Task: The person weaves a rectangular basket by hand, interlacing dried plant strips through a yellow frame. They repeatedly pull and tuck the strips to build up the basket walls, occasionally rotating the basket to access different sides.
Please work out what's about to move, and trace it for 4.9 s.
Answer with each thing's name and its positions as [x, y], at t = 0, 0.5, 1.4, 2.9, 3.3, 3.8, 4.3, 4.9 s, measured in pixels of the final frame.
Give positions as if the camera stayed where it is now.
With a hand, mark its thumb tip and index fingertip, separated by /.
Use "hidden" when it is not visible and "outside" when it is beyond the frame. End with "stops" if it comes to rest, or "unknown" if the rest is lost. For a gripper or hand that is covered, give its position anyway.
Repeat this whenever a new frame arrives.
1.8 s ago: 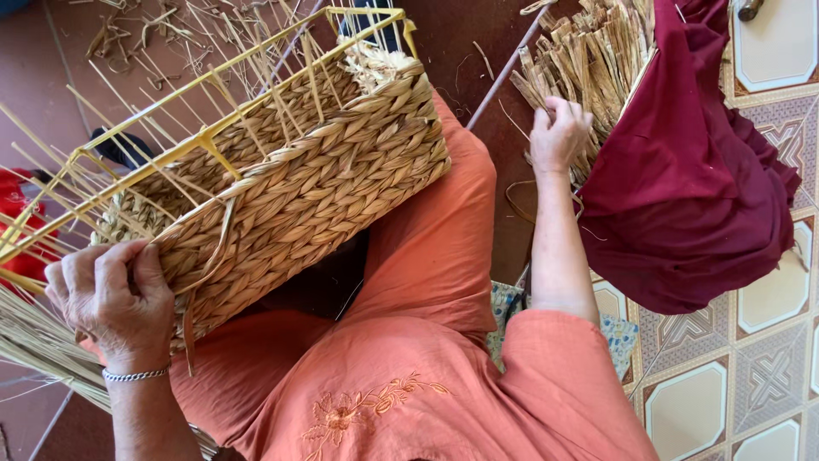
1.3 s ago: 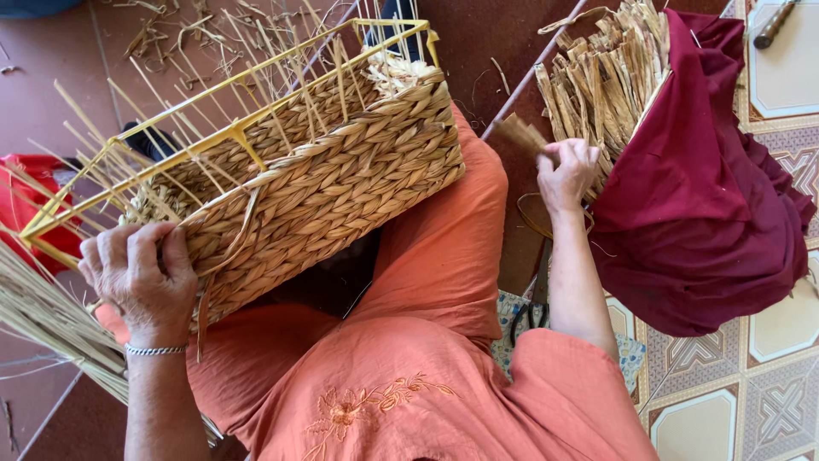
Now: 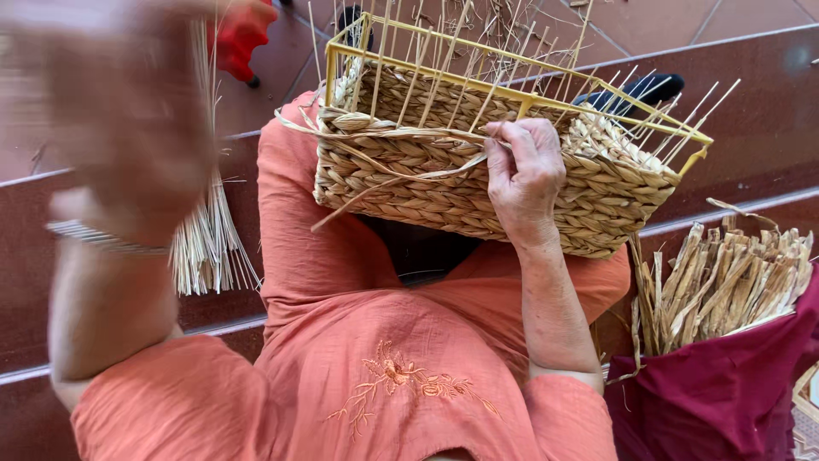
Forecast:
dried plant strip: [385, 182] [289, 102] [426, 116] hidden hidden hidden hidden hidden
right hand: [488, 139]/[495, 127] [496, 164]/[499, 162] [477, 148]/[478, 133] [470, 124]/[463, 111] [465, 135]/[464, 121] [475, 129]/[469, 120] [455, 139]/[452, 131] [455, 117]/[461, 123]

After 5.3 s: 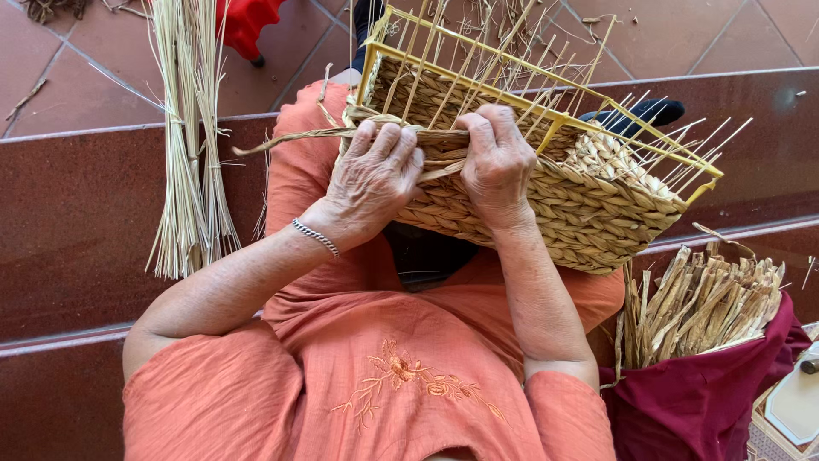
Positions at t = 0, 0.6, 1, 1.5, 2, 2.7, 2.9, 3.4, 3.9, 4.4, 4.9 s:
woven basket with yellow frame: [512, 160] [510, 154] [510, 152] [512, 156] [513, 158] [504, 149] [511, 148] [506, 153] [512, 154] [475, 191] [473, 176]
left hand: [414, 176]/[412, 150] [432, 156]/[441, 132] [459, 112]/[453, 116] [419, 155]/[439, 121] [362, 130]/[378, 110] [420, 153]/[425, 135] [444, 105]/[437, 97] [422, 140]/[422, 137] [368, 127]/[348, 122] [313, 137]/[304, 138] [309, 133]/[298, 133]
right hand: [471, 119]/[470, 112] [470, 132]/[471, 123] [477, 132]/[471, 120] [455, 137]/[454, 134] [457, 121]/[484, 104] [450, 125]/[449, 115] [457, 130]/[457, 119] [441, 118]/[439, 111] [441, 123]/[450, 99] [670, 287]/[676, 282] [632, 279]/[632, 280]

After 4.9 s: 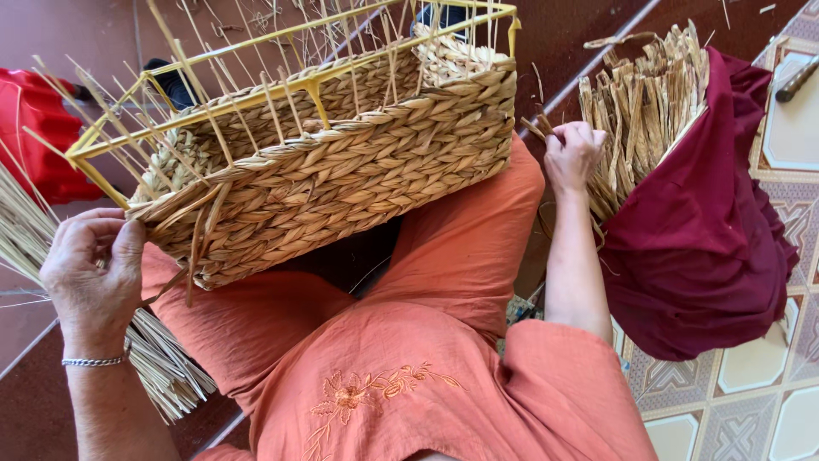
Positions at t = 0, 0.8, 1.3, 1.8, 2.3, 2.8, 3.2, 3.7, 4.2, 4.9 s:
woven basket with yellow frame: [320, 147] [301, 119] [284, 114] [263, 117] [281, 110] [278, 111] [243, 123] [284, 106] [245, 120] [259, 120]
dried plant strip: [544, 134] [328, 187] [114, 251] outside [38, 231] [66, 222] hidden hidden hidden hidden
left hand: [136, 222]/[126, 229] [287, 185]/[277, 170] outside [152, 159]/[136, 138] [222, 162]/[208, 145] [213, 201]/[205, 198] [122, 162]/[104, 152] [203, 112]/[199, 111] [151, 188]/[151, 163] [186, 207]/[162, 188]
right hand: [552, 125]/[552, 127] [326, 180]/[316, 174] [243, 153]/[237, 137] [234, 139]/[229, 133] [232, 131]/[226, 128] [204, 126]/[182, 129] [199, 150]/[181, 135] [212, 126]/[202, 121] [193, 139]/[183, 139] [175, 134]/[158, 132]

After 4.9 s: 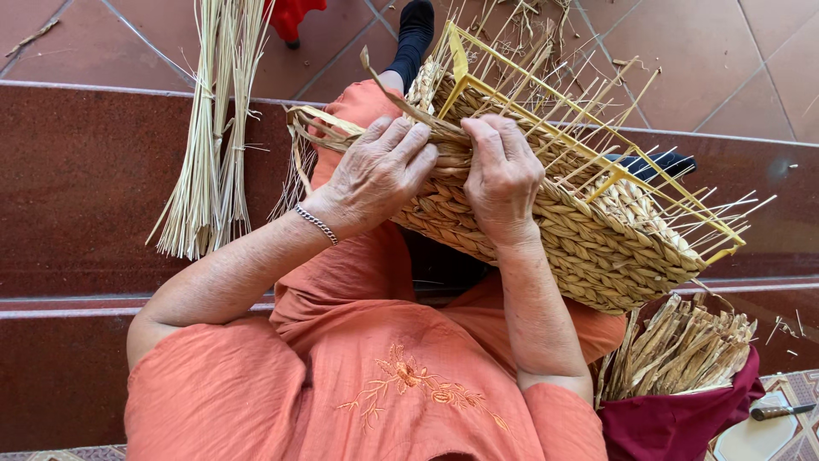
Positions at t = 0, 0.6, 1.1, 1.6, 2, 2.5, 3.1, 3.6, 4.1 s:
woven basket with yellow frame: [548, 186] [542, 182] [544, 179] [544, 179] [545, 179] [538, 176] [534, 178] [528, 172] [530, 172]
left hand: [421, 173]/[428, 151] [373, 115]/[365, 106] [420, 120]/[437, 80] [480, 111]/[482, 105] [417, 106]/[429, 124] [429, 133]/[425, 117] [403, 163]/[404, 145] [436, 124]/[443, 109] [448, 107]/[466, 99]
right hand: [473, 128]/[470, 121] [465, 143]/[466, 132] [480, 133]/[479, 130] [489, 137]/[487, 130] [474, 125]/[479, 112] [466, 120]/[467, 123] [454, 134]/[448, 116] [457, 118]/[468, 106] [448, 117]/[461, 103]

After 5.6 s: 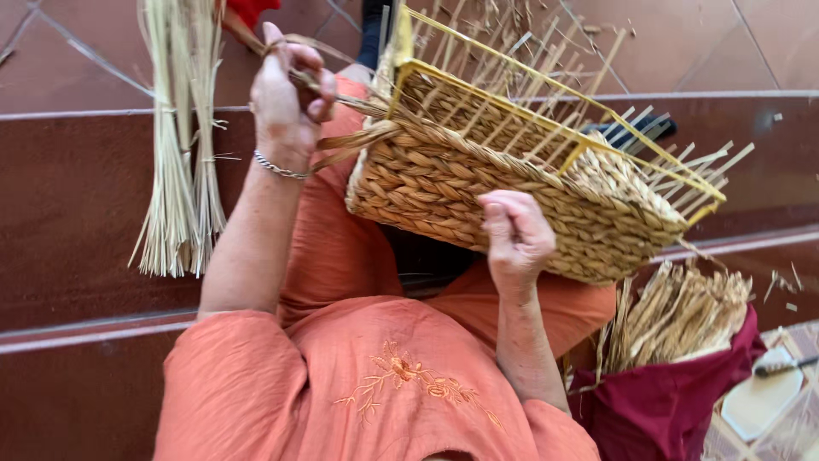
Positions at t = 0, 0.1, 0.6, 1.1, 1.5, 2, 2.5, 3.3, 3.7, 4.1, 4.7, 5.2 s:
woven basket with yellow frame: [518, 160] [513, 156] [497, 155] [492, 148] [511, 133] [631, 101] [579, 215] [582, 242] [574, 228] [581, 233] [579, 229] [591, 242]
left hand: [272, 36]/[314, 62] [239, 34]/[297, 59] [366, 145]/[349, 135] [378, 63]/[372, 48] [311, 78]/[310, 64] [456, 112]/[426, 9] [456, 240]/[440, 159] [551, 319]/[575, 309] [653, 276]/[676, 259] [628, 282]/[628, 281] [626, 277]/[633, 272] [583, 293]/[615, 284]
right hand: [493, 201]/[489, 197] [449, 184]/[448, 172] [405, 107]/[405, 91] [395, 98]/[410, 93] [456, 53]/[472, 60] outside [684, 290]/[693, 273] [657, 302]/[673, 304] [664, 300]/[674, 299] [664, 301]/[679, 299] [658, 297]/[672, 291] [646, 316]/[662, 311]

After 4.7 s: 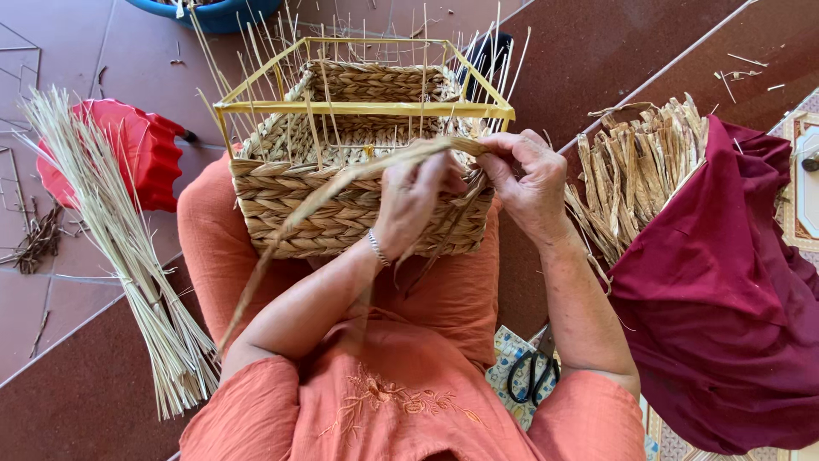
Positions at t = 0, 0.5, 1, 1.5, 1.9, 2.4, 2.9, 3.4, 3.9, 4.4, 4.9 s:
woven basket with yellow frame: [367, 151] [367, 152] [364, 156] [365, 150] [365, 151] [364, 150] [369, 155] [382, 164] [386, 168] [369, 160] [366, 152]
dried plant strip: hidden hidden hidden hidden hidden hidden hidden [559, 206] [565, 205] [572, 201] [490, 215]
left hand: [444, 160]/[454, 153] [416, 195]/[417, 169] [462, 225]/[471, 179] [405, 177]/[420, 150] [447, 152]/[447, 136] [433, 207]/[442, 179] [376, 187]/[386, 176] [376, 184]/[380, 178] [368, 180]/[374, 173] [367, 164]/[371, 160] [479, 209]/[479, 184]
right hand: [478, 155]/[483, 142] [475, 175]/[476, 161] [472, 147]/[467, 141] [465, 169]/[463, 156] [475, 158]/[473, 154] [453, 163]/[448, 155] [443, 156]/[461, 164] [570, 202]/[572, 201] [574, 212]/[577, 214] [583, 217]/[589, 218] [495, 238]/[504, 227]

